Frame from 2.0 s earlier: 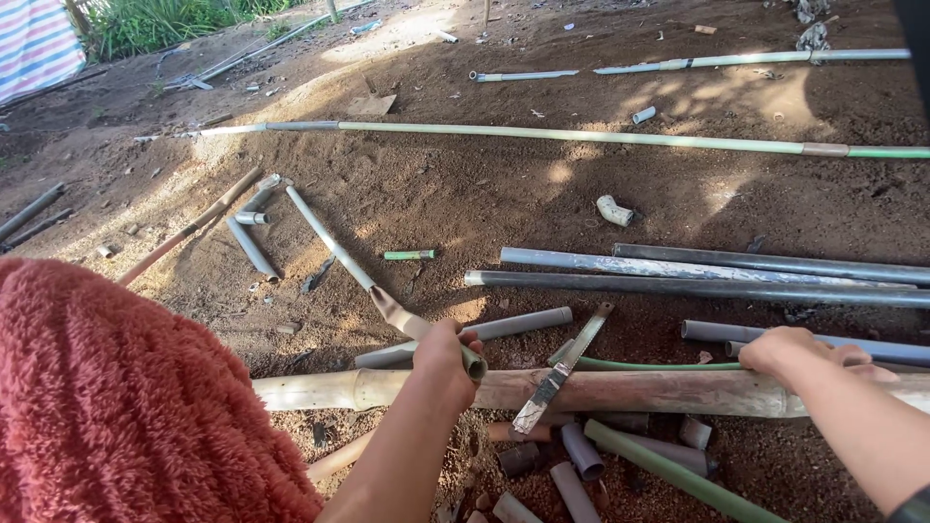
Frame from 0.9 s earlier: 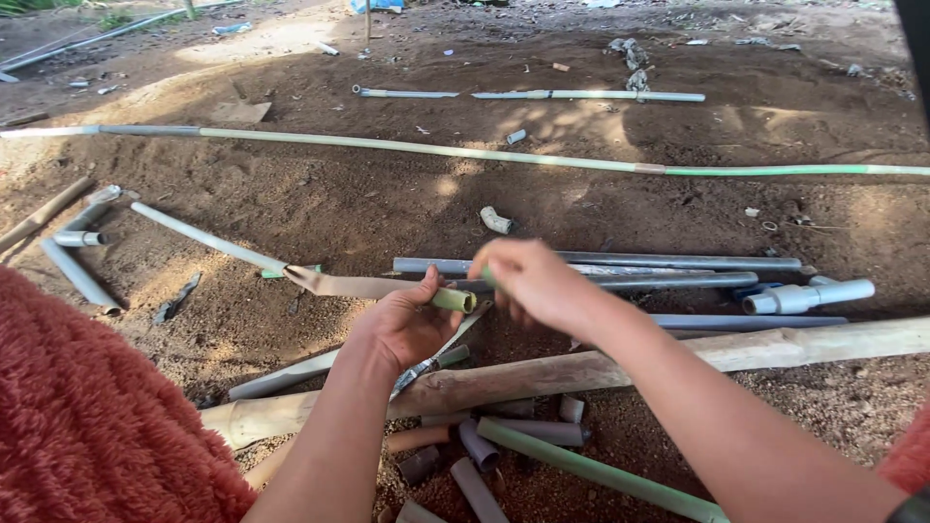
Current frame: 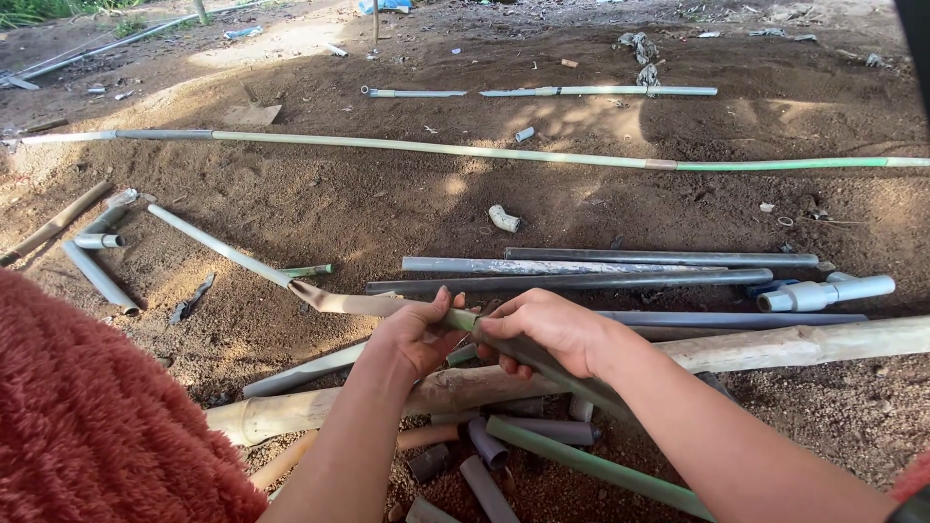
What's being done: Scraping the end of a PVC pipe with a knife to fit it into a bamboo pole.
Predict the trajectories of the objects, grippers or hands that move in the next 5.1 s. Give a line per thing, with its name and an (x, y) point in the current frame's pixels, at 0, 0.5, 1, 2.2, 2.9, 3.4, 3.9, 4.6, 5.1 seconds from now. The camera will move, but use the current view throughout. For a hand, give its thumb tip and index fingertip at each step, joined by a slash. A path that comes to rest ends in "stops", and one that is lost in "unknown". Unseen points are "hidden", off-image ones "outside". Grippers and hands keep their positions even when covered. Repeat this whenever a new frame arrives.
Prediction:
curved green pipe: (589, 389) (592, 402) (582, 402) (584, 435) (557, 442) (568, 442) (534, 453) (568, 453) (497, 350)
left hand: (446, 287)/(453, 292) (440, 296)/(445, 303) (455, 290)/(449, 314) (460, 323)/(454, 339) (460, 332)/(473, 336) (464, 329)/(473, 331) (465, 326)/(471, 327) (466, 320)/(472, 323) (463, 304)/(471, 315)
right hand: (477, 328)/(480, 336) (471, 323)/(477, 337) (467, 336)/(471, 341) (470, 343)/(482, 374) (474, 356)/(477, 368) (469, 365)/(474, 376) (472, 354)/(471, 362) (468, 358)/(473, 368) (480, 383)/(497, 389)

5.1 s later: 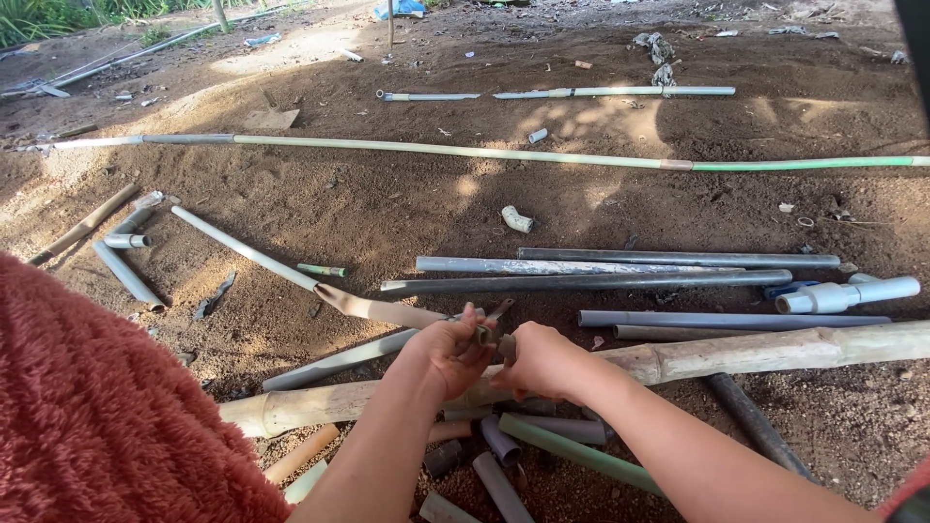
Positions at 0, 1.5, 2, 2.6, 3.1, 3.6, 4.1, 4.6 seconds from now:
joined grey and brown PVC pipe: (346, 302) (335, 311) (340, 313) (422, 297) (440, 318) (421, 346) (471, 352) (454, 364)
curved green pipe: (507, 349) (743, 437) (616, 425) (578, 432) stops
left hand: (474, 304)/(482, 316) (420, 333)/(435, 342) (461, 349)/(465, 359) (484, 441)/(482, 459) (474, 336)/(468, 337) (388, 320)/(408, 327) (456, 324)/(468, 328) (401, 314)/(422, 324)
right hand: (490, 382)/(508, 388) (537, 405)/(540, 399) (546, 392)/(556, 399) (495, 375)/(496, 388) (524, 427)/(536, 427) (520, 433)/(516, 418) (480, 394)/(501, 392) (483, 413)/(498, 412)

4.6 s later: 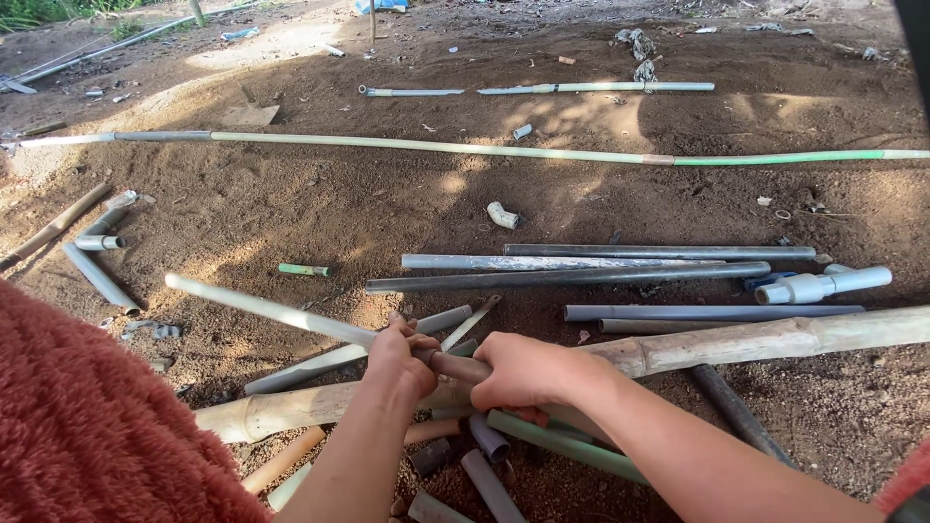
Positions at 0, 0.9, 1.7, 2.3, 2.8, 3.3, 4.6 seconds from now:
joined grey and brown PVC pipe: (443, 362) (443, 345) (443, 366) (425, 357) (446, 351) (464, 364) (455, 349)
left hand: (389, 312)/(410, 322) (412, 299)/(416, 305) (411, 293)/(422, 308) (377, 272)/(384, 294) (433, 314)/(444, 323) (470, 336)/(471, 348) (442, 328)/(453, 324)
right hand: (473, 410)/(488, 409) (471, 394)/(490, 390) (459, 438)/(432, 372) (479, 369)/(452, 434) (465, 373)/(480, 398) (475, 373)/(487, 398) (468, 367)/(487, 391)

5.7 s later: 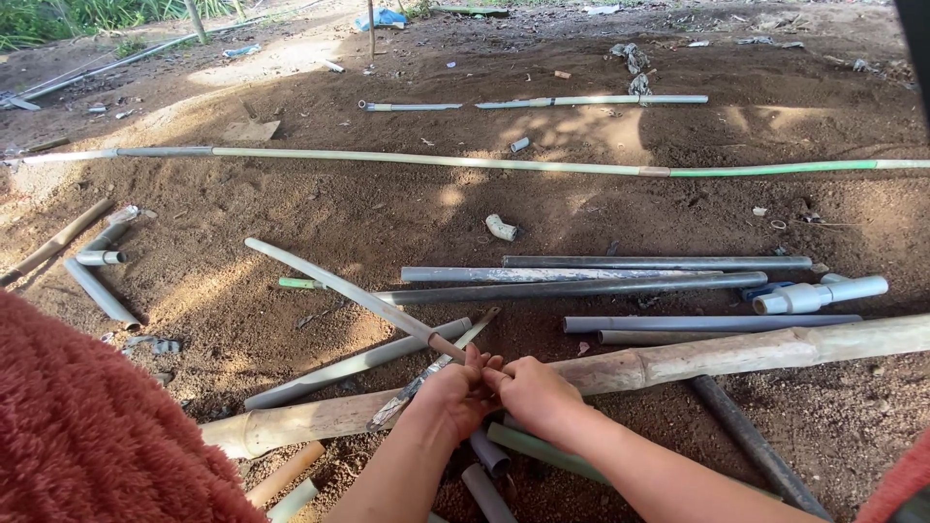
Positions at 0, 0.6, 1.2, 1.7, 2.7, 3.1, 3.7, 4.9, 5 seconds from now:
joined grey and brown PVC pipe: (455, 353) (452, 353) (455, 343) (462, 364) (449, 372) (474, 353) (475, 366) stops
left hand: (480, 352)/(487, 354) (479, 350)/(484, 353) (478, 336)/(485, 347) (491, 357)/(495, 363) (468, 357)/(463, 378) (467, 329)/(467, 349) (494, 348)/(500, 361) (485, 349)/(489, 367) (485, 353)/(490, 371)
right hand: (482, 373)/(493, 400) (476, 369)/(482, 396) (486, 358)/(490, 392) (486, 376)/(505, 408) (470, 379)/(489, 408) (497, 358)/(507, 390) (500, 385)/(517, 409) (496, 382)/(505, 407) (494, 376)/(504, 414)

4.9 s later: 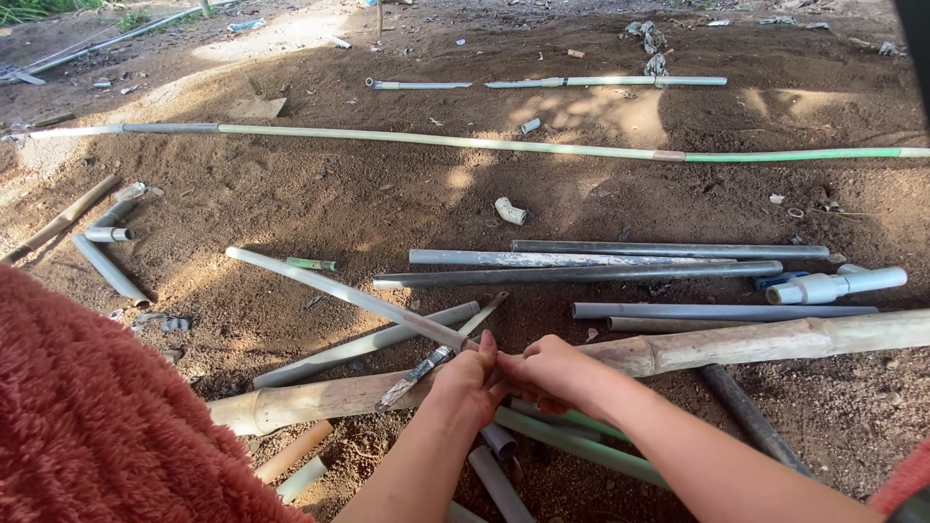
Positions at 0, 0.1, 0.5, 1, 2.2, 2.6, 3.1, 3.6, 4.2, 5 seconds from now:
joined grey and brown PVC pipe: (477, 349) (477, 353) (481, 353) (481, 347) (425, 324) (429, 344) (443, 346) (449, 343) (434, 322) (440, 340)
left hand: (492, 331)/(496, 349) (492, 335)/(497, 353) (500, 334)/(519, 346) (495, 330)/(511, 338) (351, 274)/(377, 276) (353, 288)/(384, 304) (368, 300)/(390, 312) (391, 286)/(407, 303) (364, 268)/(391, 273) (384, 273)/(381, 292)
right hand: (503, 364)/(512, 388) (501, 358)/(510, 395) (503, 368)/(531, 384) (506, 354)/(514, 383) (466, 336)/(470, 375) (435, 359)/(446, 374) (448, 353)/(457, 370) (459, 342)/(463, 381) (456, 350)/(469, 338) (479, 381)/(485, 375)

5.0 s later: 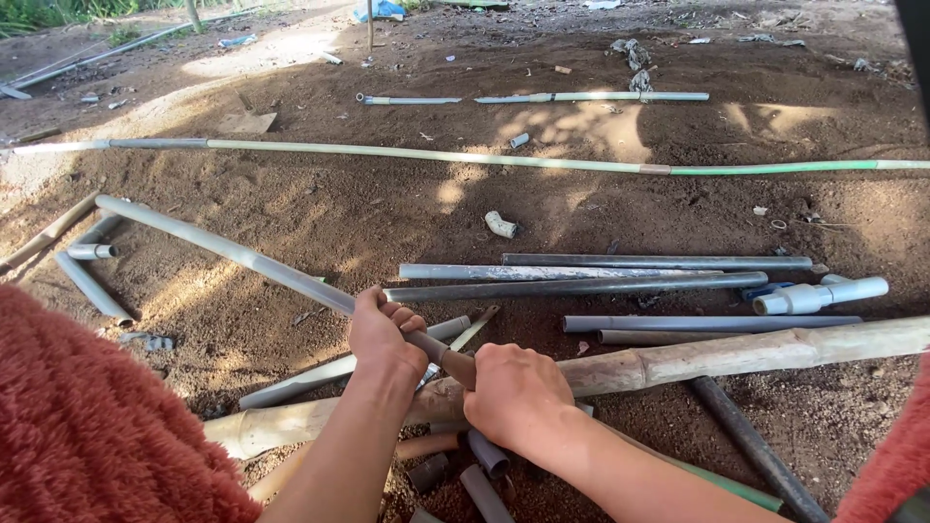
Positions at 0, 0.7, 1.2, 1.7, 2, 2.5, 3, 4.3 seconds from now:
joined grey and brown PVC pipe: (439, 353) (446, 352) (411, 373) (389, 357) (407, 368) (309, 320) (330, 357) (307, 334)
left hand: (381, 286)/(379, 305) (428, 312)/(433, 324) (394, 334)/(402, 340) (365, 313)/(371, 315) (376, 330)/(384, 329) (305, 307)/(314, 296) (334, 349)/(361, 341) (412, 323)/(433, 329)
right hand: (479, 394)/(484, 387) (459, 393)/(484, 375) (469, 426)/(488, 417) (426, 429)/(436, 412) (409, 435)/(426, 420) (447, 445)/(457, 425) (448, 449)/(464, 429) (484, 300)/(489, 381)

